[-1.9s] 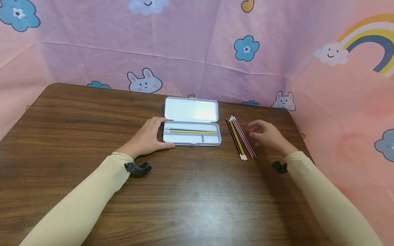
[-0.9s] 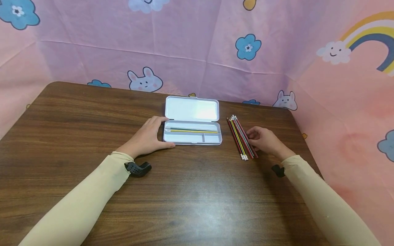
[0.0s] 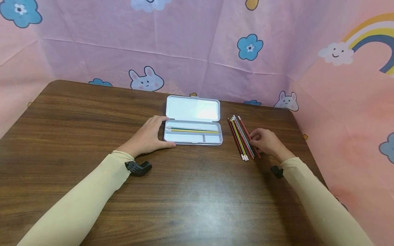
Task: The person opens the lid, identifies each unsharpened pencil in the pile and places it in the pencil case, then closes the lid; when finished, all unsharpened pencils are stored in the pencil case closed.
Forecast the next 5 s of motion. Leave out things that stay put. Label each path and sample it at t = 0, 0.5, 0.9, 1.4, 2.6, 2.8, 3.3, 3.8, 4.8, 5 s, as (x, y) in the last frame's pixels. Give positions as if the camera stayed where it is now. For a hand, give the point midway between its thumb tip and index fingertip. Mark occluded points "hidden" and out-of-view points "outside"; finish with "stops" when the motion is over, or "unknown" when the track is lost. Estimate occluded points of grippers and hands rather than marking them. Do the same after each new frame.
red striped pencil: (249, 137) (250, 137) (250, 137) (250, 125) (197, 125) (195, 126) (193, 126) stops
right hand: (244, 140) (244, 140) (244, 140) (247, 130) (196, 127) (194, 127) (191, 126) (191, 126) (198, 123) (207, 121)

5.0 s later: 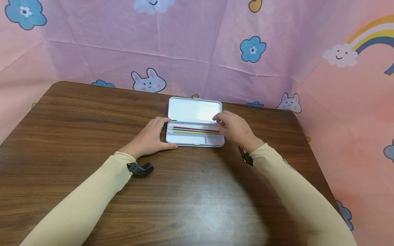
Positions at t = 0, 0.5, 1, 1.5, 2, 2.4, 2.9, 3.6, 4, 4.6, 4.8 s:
teal striped pencil: (246, 136) (246, 136) (246, 136) (246, 136) (248, 138) (250, 138) (254, 139) (258, 137) (257, 128) (228, 121) (215, 123)
right hand: (209, 123) (234, 122) (244, 136) (241, 142) (242, 142) (244, 143) (250, 144) (256, 143) (255, 135) (227, 127) (216, 127)

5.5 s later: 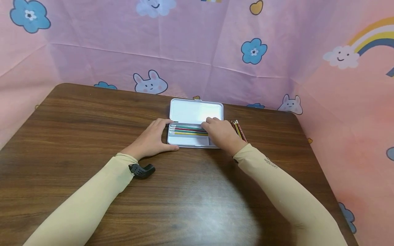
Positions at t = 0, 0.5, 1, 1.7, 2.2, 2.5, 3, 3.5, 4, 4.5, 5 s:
red striped pencil: (243, 135) (243, 135) (243, 135) (243, 135) (243, 135) (249, 142) (249, 142) (251, 142) (256, 136) (241, 125) (205, 127)
right hand: (201, 128) (198, 128) (200, 128) (241, 130) (244, 142) (242, 144) (242, 144) (245, 144) (252, 140) (239, 130) (205, 130)

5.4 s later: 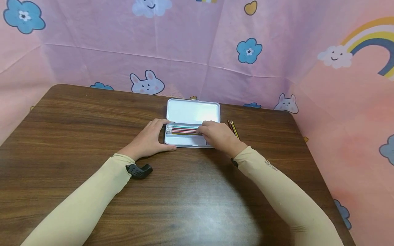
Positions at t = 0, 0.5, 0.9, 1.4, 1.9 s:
right hand: (194, 133) (194, 134) (212, 122) (213, 124) (216, 125)

